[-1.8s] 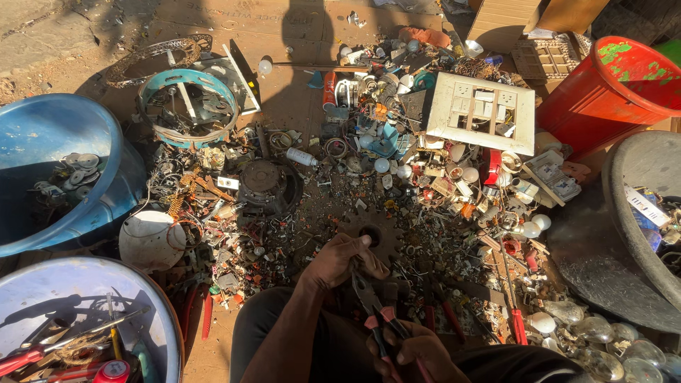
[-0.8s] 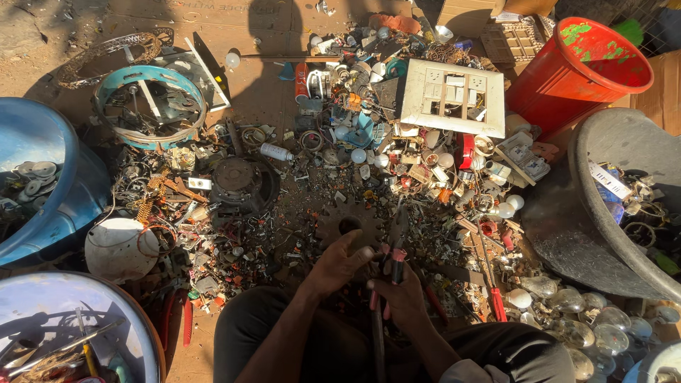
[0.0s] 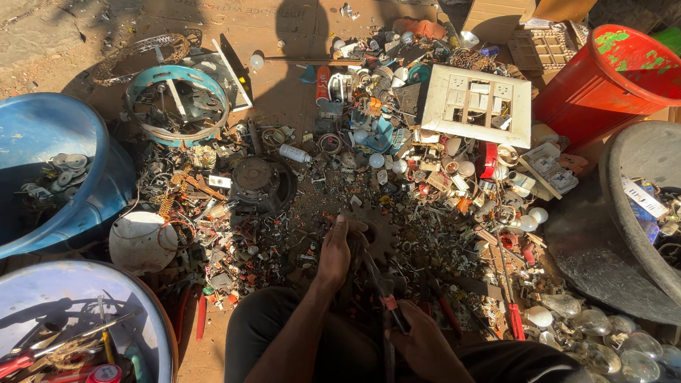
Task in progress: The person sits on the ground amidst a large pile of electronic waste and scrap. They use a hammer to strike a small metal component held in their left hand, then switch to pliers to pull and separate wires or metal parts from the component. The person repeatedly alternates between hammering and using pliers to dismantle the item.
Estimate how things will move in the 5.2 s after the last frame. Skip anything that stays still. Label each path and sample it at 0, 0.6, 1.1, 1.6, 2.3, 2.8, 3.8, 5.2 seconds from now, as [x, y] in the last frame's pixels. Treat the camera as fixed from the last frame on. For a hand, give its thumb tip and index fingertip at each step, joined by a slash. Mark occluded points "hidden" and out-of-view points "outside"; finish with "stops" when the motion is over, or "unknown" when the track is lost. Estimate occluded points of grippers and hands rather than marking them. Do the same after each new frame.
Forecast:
pliers with red and black handles: [387, 300] [384, 297] [389, 321] [376, 299] [373, 296] [378, 302] [362, 291] [404, 260]
small metal component with wire coil: [355, 240] [361, 246] [308, 228] [344, 239] [349, 240] [332, 230] [346, 236] [382, 270]
left hand: [338, 217]/[364, 228] [351, 225]/[369, 245] [299, 201]/[316, 224] [329, 212]/[348, 225] [350, 216]/[355, 243] [312, 207]/[328, 219] [327, 224]/[344, 232] [367, 243]/[395, 257]
right hand: [387, 333]/[384, 308] [395, 325]/[388, 298] [388, 348]/[383, 321] [381, 331]/[373, 299] [382, 331]/[376, 303] [383, 335]/[376, 304] [358, 330]/[362, 318] [380, 285]/[395, 269]

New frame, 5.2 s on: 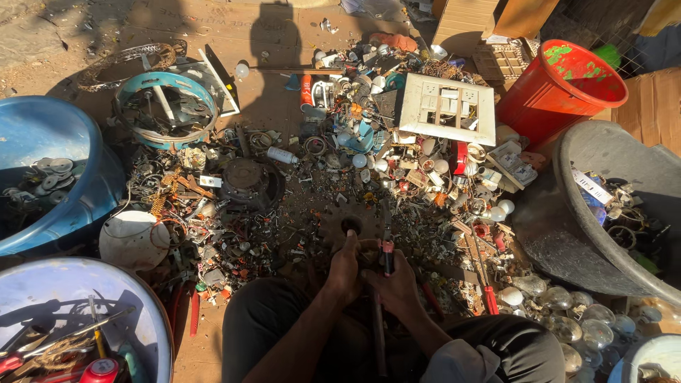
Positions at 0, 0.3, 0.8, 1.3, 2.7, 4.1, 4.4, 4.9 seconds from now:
pliers with red and black handles: [387, 247] [398, 239] [404, 241] [393, 238] stops
left hand: [352, 232]/[379, 245] [372, 251]/[374, 241] [372, 250]/[372, 246] [370, 252]/[363, 237] [372, 252]/[371, 243] [361, 258]/[359, 242] [363, 254]/[363, 240] [365, 250]/[364, 236]
right hand: [365, 271]/[379, 256] [377, 264]/[384, 252] [382, 256]/[390, 255] [380, 254]/[381, 251] [382, 253]/[384, 245] [372, 261]/[381, 244] stops

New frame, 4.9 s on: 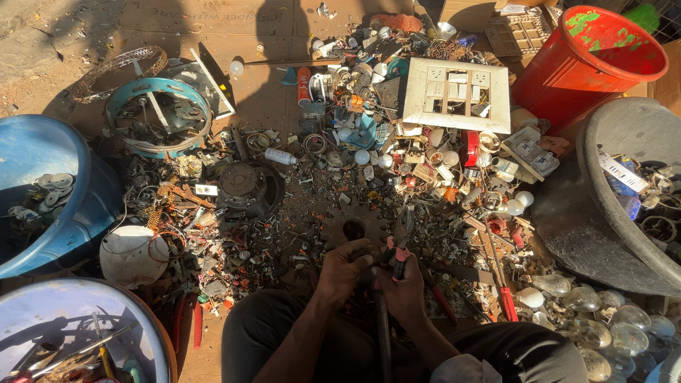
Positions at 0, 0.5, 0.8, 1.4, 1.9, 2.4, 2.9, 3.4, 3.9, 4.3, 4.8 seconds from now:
pliers with red and black handles: [398, 250] [401, 249] [384, 267] [382, 289] stops
small metal component with wire coil: [371, 257] [361, 252] [356, 254] [374, 262] [378, 268] [377, 267] [356, 254] [374, 263] stops
left hand: [370, 258]/[369, 243] [363, 253]/[362, 237] [358, 252]/[356, 236] [376, 266]/[378, 251] [379, 267]/[383, 258] [377, 266]/[377, 258] [349, 244]/[357, 236] [367, 253]/[376, 253] [364, 254]/[368, 249] [365, 254]/[369, 250] [366, 254]/[374, 245]
right hand: [377, 269]/[388, 256] [385, 261]/[391, 259] [375, 273]/[390, 272] [386, 264]/[376, 260] [386, 265]/[389, 266] [386, 265]/[389, 265] [380, 272]/[379, 260] [369, 276]/[378, 250] [366, 281]/[378, 254] [367, 277]/[375, 246] [370, 277]/[376, 250]

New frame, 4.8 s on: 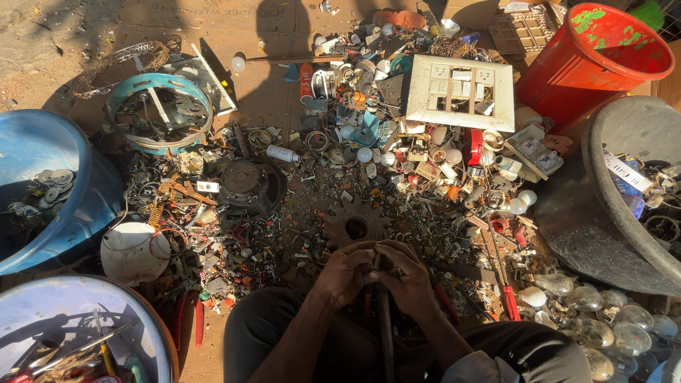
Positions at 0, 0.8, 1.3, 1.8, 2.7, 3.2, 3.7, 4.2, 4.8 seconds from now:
small metal component with wire coil: [375, 262] [375, 255] [378, 270] [372, 292] [358, 292] [376, 291] [381, 294] [372, 279] [370, 278]
left hand: [368, 251]/[375, 242] [360, 243]/[368, 236] [372, 267]/[377, 259] [367, 289]/[373, 280] [355, 283]/[358, 275] [369, 290]/[373, 281] [373, 296]/[375, 290] [370, 276]/[368, 266] [360, 268]/[366, 261]
right hand: [372, 274]/[378, 246] [385, 270]/[390, 241] [383, 271]/[384, 269] [379, 297]/[376, 297] [362, 289]/[363, 293] [380, 291]/[376, 294] [385, 294]/[380, 298] [377, 286]/[371, 283] [378, 278]/[372, 285]

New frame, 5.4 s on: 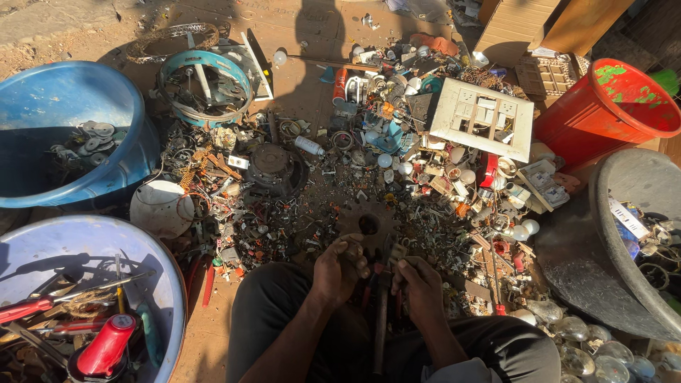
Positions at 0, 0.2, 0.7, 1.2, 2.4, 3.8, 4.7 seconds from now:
small metal component with wire coil: [352, 255] [345, 253] [365, 257] [372, 266] [372, 262] [374, 271] [377, 270]
left hand: [343, 243]/[358, 237] [333, 241]/[348, 229] [368, 264]/[368, 251] [362, 254]/[376, 259] [373, 270]/[375, 259] [379, 276]/[380, 265] [366, 262]/[376, 265]
right hand: [406, 265]/[401, 268] [390, 265]/[383, 270] [378, 264]/[378, 249] [382, 265]/[376, 263] [382, 274]/[379, 257] [384, 267]/[379, 267] [387, 264]/[385, 265]

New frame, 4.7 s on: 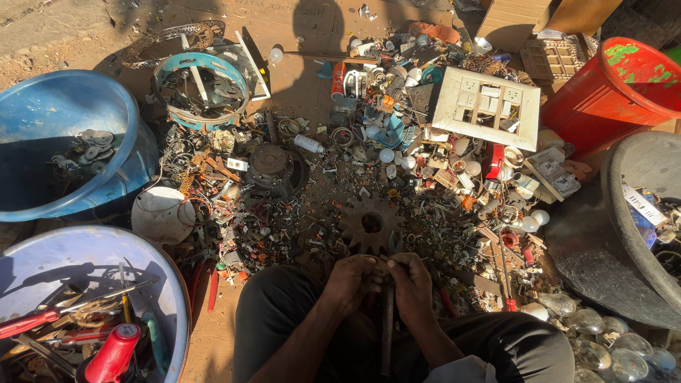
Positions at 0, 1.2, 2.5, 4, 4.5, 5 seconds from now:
small metal component with wire coil: [382, 268] [372, 263] [384, 273] [336, 240] hidden hidden
left hand: [371, 260]/[381, 263] [354, 243]/[364, 241] [373, 271]/[379, 256] [344, 236]/[332, 225] [346, 265]/[342, 259] [337, 232]/[327, 229]
right hand: [392, 262]/[390, 263] [368, 276]/[374, 258] [390, 265]/[381, 266] [478, 271]/[471, 261] [622, 358]/[635, 359] [464, 280]/[469, 256]

